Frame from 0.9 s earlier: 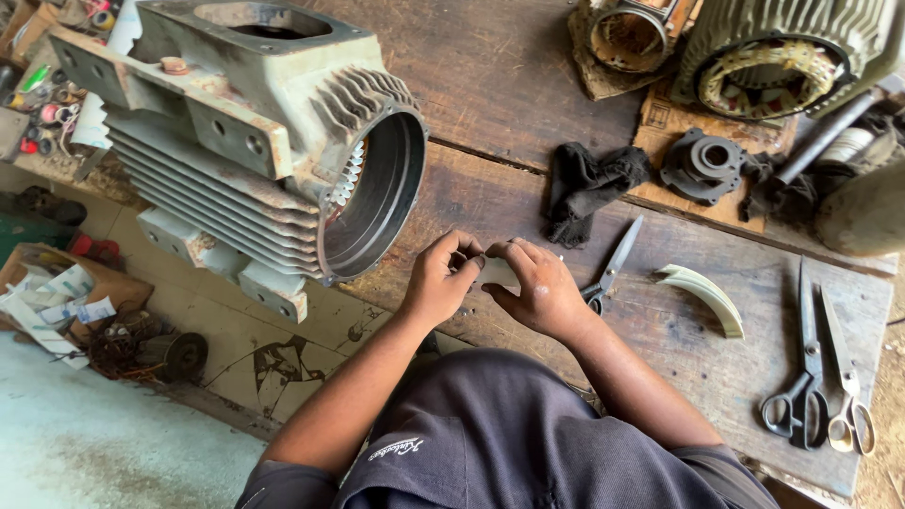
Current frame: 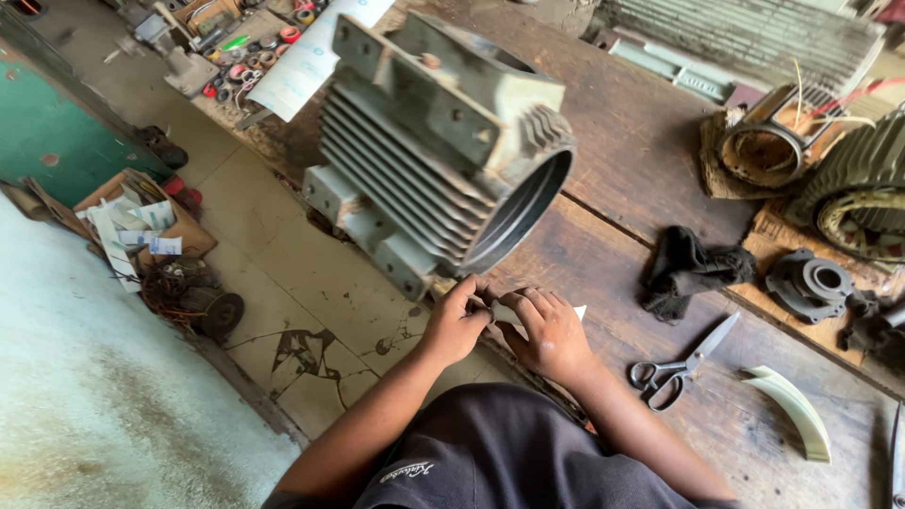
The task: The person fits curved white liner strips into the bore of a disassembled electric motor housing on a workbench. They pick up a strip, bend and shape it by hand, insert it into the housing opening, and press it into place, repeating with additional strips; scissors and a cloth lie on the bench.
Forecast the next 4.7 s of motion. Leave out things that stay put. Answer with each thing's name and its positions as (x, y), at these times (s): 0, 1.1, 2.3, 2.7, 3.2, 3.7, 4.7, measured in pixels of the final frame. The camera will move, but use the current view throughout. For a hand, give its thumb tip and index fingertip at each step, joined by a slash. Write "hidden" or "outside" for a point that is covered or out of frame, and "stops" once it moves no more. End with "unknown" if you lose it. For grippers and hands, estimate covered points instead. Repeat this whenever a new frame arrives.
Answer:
white liner strip: (511, 315) (473, 361) (533, 307) (519, 286) (506, 261) (507, 262) hidden
left hand: (491, 313)/(493, 298) (459, 343)/(461, 338) (514, 307)/(514, 297) (494, 310)/(489, 287) (489, 329)/(487, 311) (486, 334)/(484, 315) (487, 341)/(484, 319)
right hand: (507, 336)/(506, 302) (457, 370)/(469, 339) (522, 308)/(528, 295) (516, 292)/(522, 282) (455, 236)/(455, 217) (446, 235)/(452, 225) (453, 247)/(452, 229)

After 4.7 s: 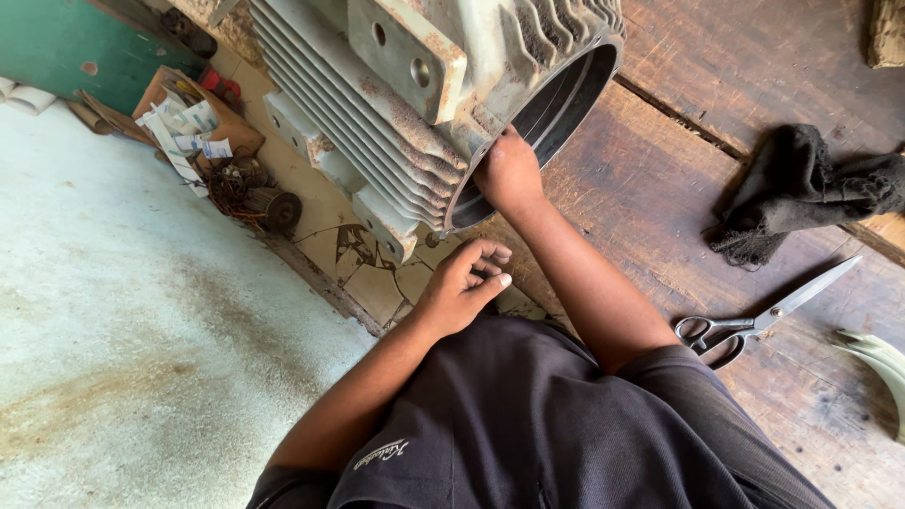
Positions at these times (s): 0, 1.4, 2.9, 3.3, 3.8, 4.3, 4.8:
right hand: (473, 157)/(473, 132) (473, 160)/(481, 152) (478, 155)/(489, 136) (479, 157)/(488, 136) (474, 154)/(487, 131) (461, 144)/(472, 130) (463, 146)/(468, 134)

